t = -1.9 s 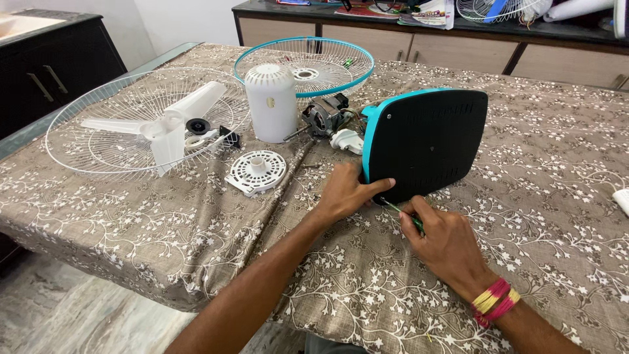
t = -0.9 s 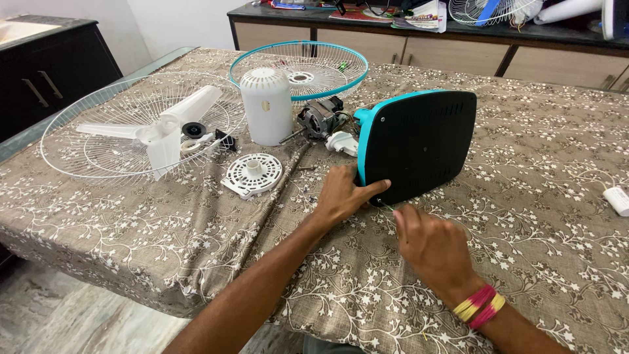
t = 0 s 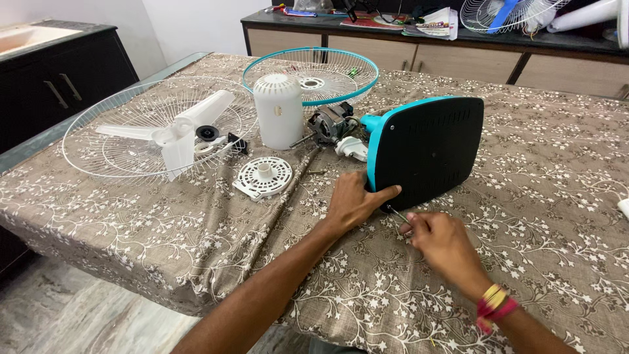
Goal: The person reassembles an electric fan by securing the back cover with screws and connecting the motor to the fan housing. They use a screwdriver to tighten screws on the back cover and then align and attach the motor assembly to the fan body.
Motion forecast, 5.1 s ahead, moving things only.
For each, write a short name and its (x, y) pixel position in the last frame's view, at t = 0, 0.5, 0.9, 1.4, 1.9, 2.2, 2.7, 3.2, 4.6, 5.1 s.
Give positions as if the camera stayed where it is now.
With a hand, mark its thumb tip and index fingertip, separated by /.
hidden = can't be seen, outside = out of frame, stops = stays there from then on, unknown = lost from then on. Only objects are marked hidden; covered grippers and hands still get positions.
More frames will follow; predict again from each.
green-handled screwdriver: (409, 222) (415, 226) (406, 225) (419, 229) (407, 221) (402, 219) (415, 230) (408, 224) (424, 234) (408, 220)
left hand: (398, 188)/(378, 188) (398, 193)/(381, 184) (400, 184)/(369, 193) (400, 187)/(381, 188) (398, 186)/(383, 173) (399, 176)/(382, 180) (399, 174)/(381, 186) (400, 178)/(383, 182) (402, 175)/(386, 189) (399, 178)/(386, 184)
right hand: (414, 218)/(409, 234) (416, 228)/(421, 225) (412, 225)/(412, 231) (408, 227)/(411, 220) (409, 226)/(412, 217) (411, 225)/(410, 215) (404, 220)/(397, 225) (408, 222)/(411, 219) (405, 214)/(397, 220) (414, 228)/(411, 215)

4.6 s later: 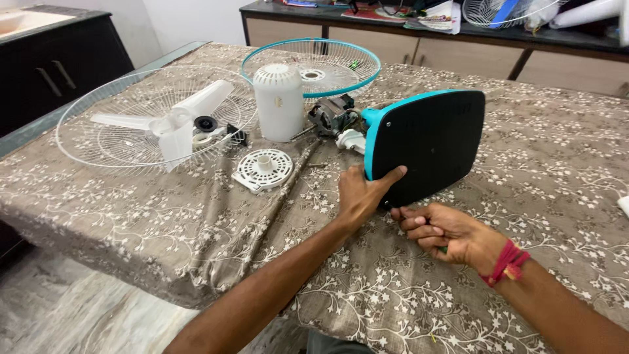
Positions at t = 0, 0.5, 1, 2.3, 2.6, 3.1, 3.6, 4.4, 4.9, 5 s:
green-handled screwdriver: (423, 231) (407, 217) (406, 216) (417, 235) (417, 236) (417, 237) (417, 238) (414, 224) (403, 218) (399, 215)
right hand: (404, 211)/(396, 217) (413, 225)/(409, 212) (405, 217)/(403, 220) (405, 214)/(397, 222) (404, 214)/(397, 223) (404, 215)/(396, 224) (404, 216)/(396, 224) (408, 221)/(406, 214) stops

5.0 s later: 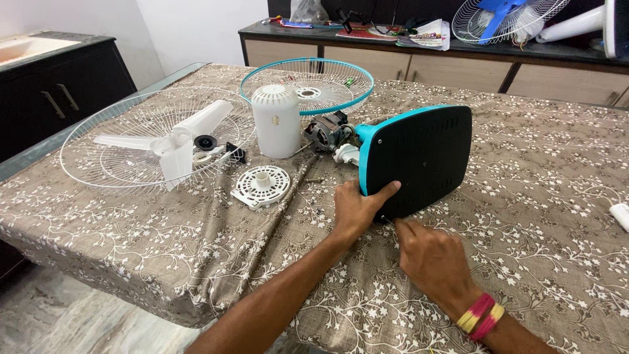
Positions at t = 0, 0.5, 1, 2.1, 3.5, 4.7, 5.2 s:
green-handled screwdriver: (398, 225) (399, 233) (408, 236) (426, 246) (437, 250) stops
small silver screw: hidden hidden hidden (318, 210) (327, 191) (462, 133) (469, 116)
left hand: (395, 185)/(380, 191) (393, 182)/(376, 194) (394, 184)/(379, 191) (316, 209)/(316, 206) (328, 190)/(323, 193) (449, 119)/(434, 124) (458, 111)/(445, 106)
right hand: (408, 233)/(401, 222) (397, 227)/(388, 235) (397, 222)/(384, 231) (416, 230)/(422, 231) (429, 230)/(431, 228) (481, 125)/(475, 120) (474, 116)/(471, 111)

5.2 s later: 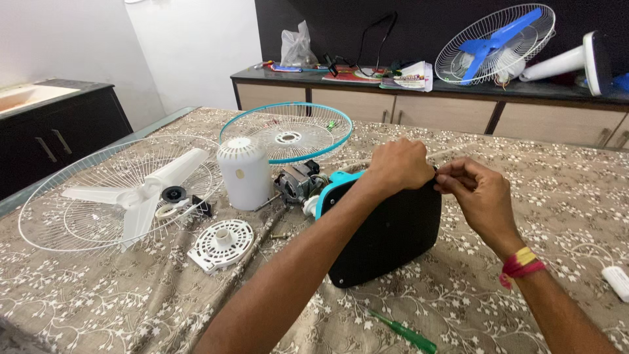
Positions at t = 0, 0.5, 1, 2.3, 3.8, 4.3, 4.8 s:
green-handled screwdriver: (405, 332) (405, 332) (405, 332) (405, 332) (405, 332) (405, 332) (441, 273)
left hand: (426, 169)/(413, 163) (428, 168)/(416, 172) (428, 171)/(415, 172) (425, 171)/(413, 170) (418, 169)/(411, 170) (426, 171)/(406, 177) (421, 176)/(406, 179)
right hand: (441, 177)/(438, 170) (441, 178)/(439, 172) (436, 176)/(436, 173) (434, 171)/(446, 190) (437, 172)/(441, 187) (418, 303)/(424, 301) (473, 263)/(459, 262)

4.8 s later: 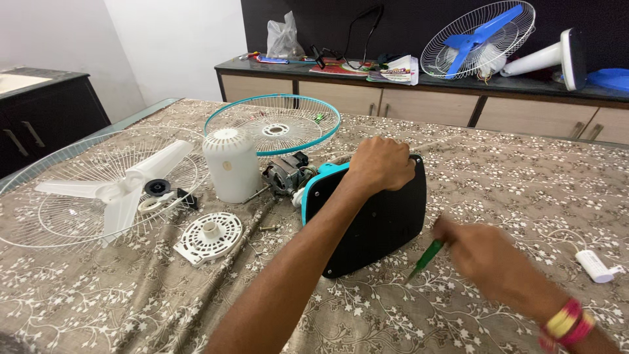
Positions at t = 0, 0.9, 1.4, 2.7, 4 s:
green-handled screwdriver: (427, 258) (473, 267) (471, 172) (463, 176) (449, 171)
left hand: (408, 164)/(393, 167) (418, 163)/(396, 165) (413, 161)/(394, 167) (421, 170)/(397, 166) (403, 171)/(397, 173)
right hand: (457, 248)/(444, 247) (473, 273)/(468, 265) (472, 179)/(470, 166) (455, 173)/(467, 176) (451, 165)/(454, 186)

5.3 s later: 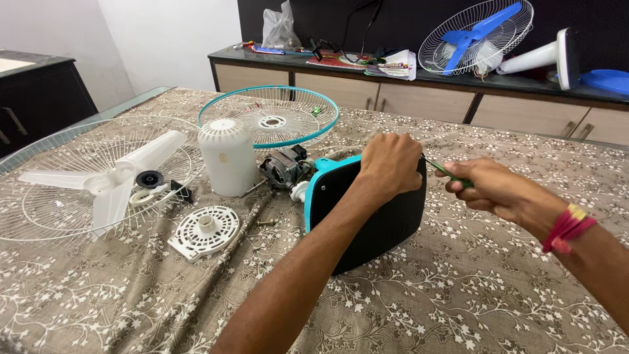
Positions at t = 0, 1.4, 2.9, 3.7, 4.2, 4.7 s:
green-handled screwdriver: (454, 176) (441, 175) (414, 313) (426, 323) stops
small silver screw: hidden hidden (256, 249) (396, 247) (415, 243) (419, 234)
left hand: (406, 176)/(399, 166) (412, 179)/(402, 166) (244, 247)/(251, 247) (393, 246)/(395, 244) (402, 259)/(404, 249) (333, 201)/(289, 182)
right hand: (446, 165)/(436, 180) (438, 163)/(434, 178) (398, 315)/(393, 303) (401, 256)/(403, 240) (432, 244)/(425, 236) (430, 241)/(425, 231)

